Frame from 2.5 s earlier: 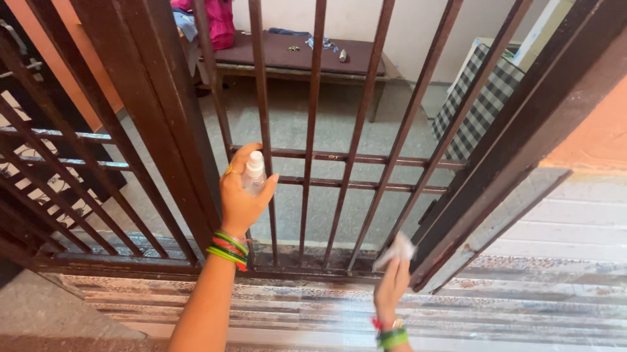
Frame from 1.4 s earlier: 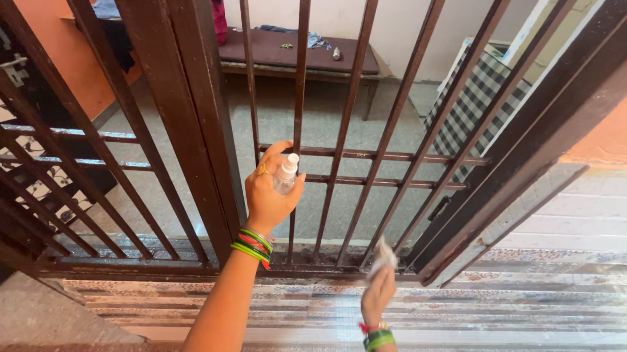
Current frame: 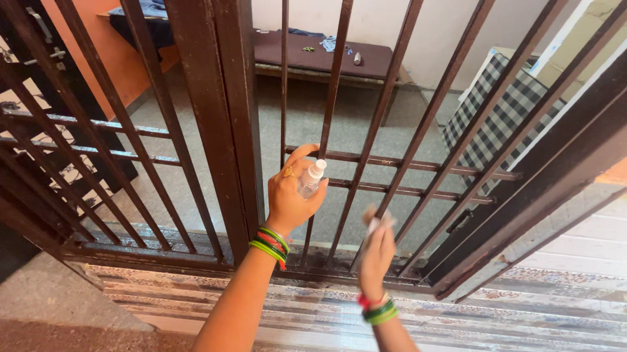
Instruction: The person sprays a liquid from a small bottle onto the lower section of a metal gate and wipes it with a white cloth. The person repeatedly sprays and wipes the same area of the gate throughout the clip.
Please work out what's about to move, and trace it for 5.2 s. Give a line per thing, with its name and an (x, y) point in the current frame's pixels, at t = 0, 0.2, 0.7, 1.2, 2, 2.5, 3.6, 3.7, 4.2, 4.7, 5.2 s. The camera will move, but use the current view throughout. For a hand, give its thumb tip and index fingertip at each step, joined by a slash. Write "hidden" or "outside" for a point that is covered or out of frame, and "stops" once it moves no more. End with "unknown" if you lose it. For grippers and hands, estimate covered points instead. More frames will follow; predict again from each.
small clear spray bottle: (311, 180) (311, 178) (310, 177) (308, 167) (250, 153) (251, 153) (255, 154) stops
white wiping cloth: (377, 223) (377, 204) (359, 266) (341, 209) (326, 263) (313, 207) (282, 198) (281, 218) (285, 264) (290, 259) (291, 280)
left hand: (325, 179)/(315, 169) (325, 177)/(315, 168) (324, 178)/(314, 165) (322, 174)/(312, 146) (272, 163)/(263, 142) (274, 160)/(265, 146) (277, 164)/(271, 147) (280, 165)/(272, 152) (280, 166)/(272, 152) (277, 165)/(269, 152) (276, 162)/(267, 150)
right hand: (381, 228)/(376, 216) (383, 205)/(375, 202) (357, 271)/(357, 261) (344, 216)/(338, 206) (329, 271)/(330, 254) (321, 210)/(310, 205) (280, 200)/(280, 195) (280, 219)/(279, 216) (282, 281)/(288, 261) (279, 290)/(284, 268) (291, 292)/(294, 280)

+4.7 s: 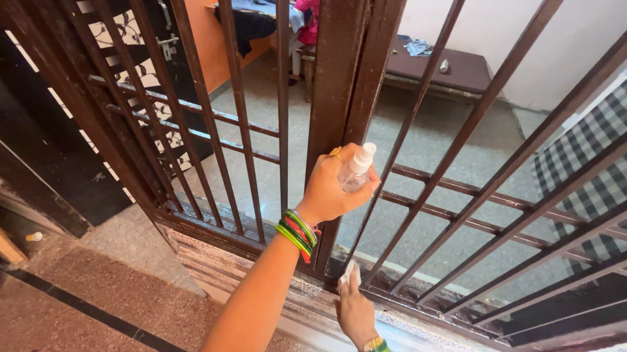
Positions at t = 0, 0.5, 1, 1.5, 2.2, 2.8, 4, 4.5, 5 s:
small clear spray bottle: (357, 169) (357, 170) (358, 173) (362, 176) (340, 172) (336, 187) (330, 185) stops
white wiping cloth: (351, 274) (347, 296) (380, 285) (377, 284) (370, 294) (398, 294) (427, 296) (423, 303) (428, 311)
left hand: (376, 182)/(369, 167) (374, 179)/(367, 164) (374, 184)/(369, 170) (373, 184)/(371, 169) (365, 181)/(357, 169) (361, 185)/(347, 170) (353, 188)/(341, 172) stops
right hand: (334, 303)/(343, 282) (346, 308)/(350, 296) (371, 305)/(371, 287) (366, 299)/(380, 282) (362, 327)/(379, 292) (398, 330)/(403, 293) (408, 319)/(421, 293) (412, 332)/(423, 301) (420, 344)/(426, 314)

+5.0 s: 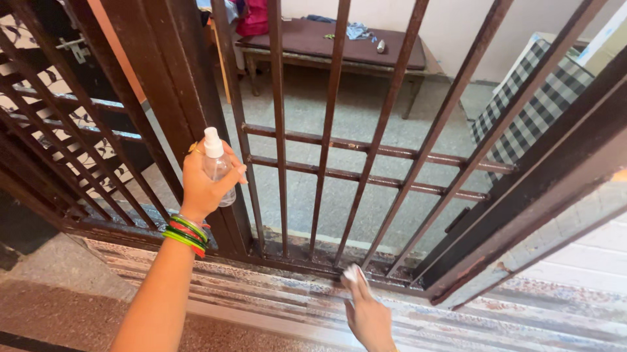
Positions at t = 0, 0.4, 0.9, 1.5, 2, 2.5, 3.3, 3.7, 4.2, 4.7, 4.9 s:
small clear spray bottle: (218, 165) (215, 168) (215, 167) (214, 165) (212, 166) (213, 166) (212, 169) (213, 169) (219, 171) (234, 179) (233, 179)
white wiping cloth: (353, 274) (375, 263) (377, 261) (403, 267) (402, 264) (415, 273) (417, 285) (417, 274) (378, 280) (301, 247) (284, 245)
left hand: (242, 167)/(230, 154) (240, 170)/(229, 156) (238, 168)/(228, 156) (238, 168)/(227, 153) (237, 167)/(225, 151) (238, 167)/(226, 152) (237, 171)/(225, 156) (237, 170)/(225, 155) (244, 173)/(233, 163) (257, 180)/(247, 173) (255, 183)/(245, 173)
right hand: (347, 304)/(350, 277) (361, 289)/(374, 257) (360, 281)/(376, 254) (387, 286)/(400, 262) (385, 286)/(400, 257) (404, 297)/(414, 271) (404, 311)/(413, 285) (401, 298)/(415, 272) (365, 292)/(383, 275) (273, 277)/(297, 260) (264, 278)/(281, 255)

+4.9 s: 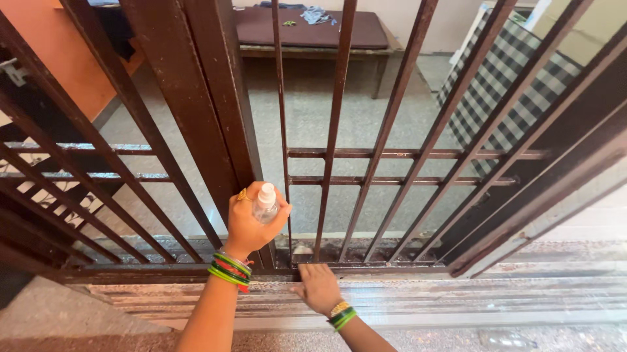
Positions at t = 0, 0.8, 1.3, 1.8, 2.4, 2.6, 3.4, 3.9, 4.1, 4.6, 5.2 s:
white wiping cloth: (303, 253) (398, 289) (411, 309) (393, 271) (323, 250) (320, 250) (357, 252) (314, 256) (351, 257) (353, 260) (372, 289)
right hand: (289, 290)/(301, 263) (404, 296)/(402, 286) (432, 295)/(424, 294) (377, 277)/(389, 264) (308, 282)/(325, 276) (306, 278)/(323, 274) (334, 271)/(351, 279) (316, 291)/(328, 265) (356, 283)/(368, 264) (357, 280)/(353, 274) (388, 286)/(382, 283)

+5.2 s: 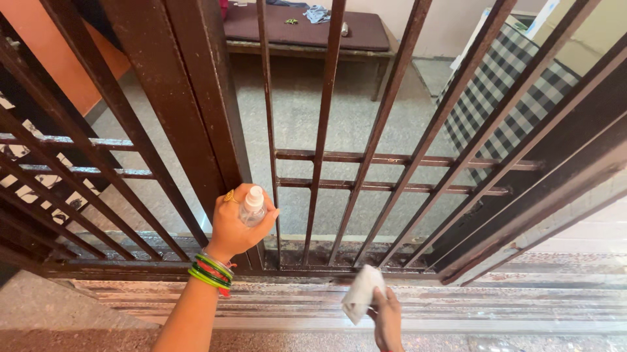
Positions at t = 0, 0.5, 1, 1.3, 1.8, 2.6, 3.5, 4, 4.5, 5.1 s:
small clear spray bottle: (253, 207) (252, 206) (251, 207) (249, 206) (248, 205) (233, 207) (254, 228) (267, 238) stops
white wiping cloth: (362, 292) (364, 275) (341, 270) (299, 273) (391, 278) (511, 198) (457, 239) (471, 228) (433, 272) (434, 225)
left hand: (277, 210)/(266, 203) (276, 209)/(267, 201) (277, 208)/(266, 201) (274, 207)/(263, 201) (272, 205)/(263, 199) (256, 202)/(244, 192) (276, 230)/(271, 226) (286, 236)/(283, 231) stops
right hand: (378, 290)/(373, 286) (363, 284)/(372, 269) (336, 276)/(347, 275) (307, 273)/(308, 259) (404, 284)/(404, 273) (492, 216)/(503, 198) (451, 238)/(448, 238) (455, 228)/(461, 230) (425, 281)/(431, 273) (432, 223)/(436, 222)

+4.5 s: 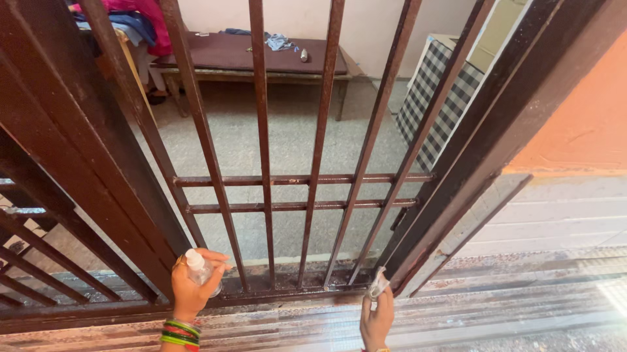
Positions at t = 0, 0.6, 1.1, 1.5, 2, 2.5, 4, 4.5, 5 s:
white wiping cloth: (377, 284) (369, 237) (357, 282) (332, 235) (330, 261) (380, 287) (331, 283) (335, 278) (299, 296)
right hand: (370, 293)/(375, 285) (367, 235)/(372, 234) (351, 289)/(357, 281) (338, 240)/(338, 242) (328, 265)/(332, 264) (388, 297)/(396, 292) (338, 292)/(336, 282) (339, 295)/(331, 281) (312, 295)/(306, 274)

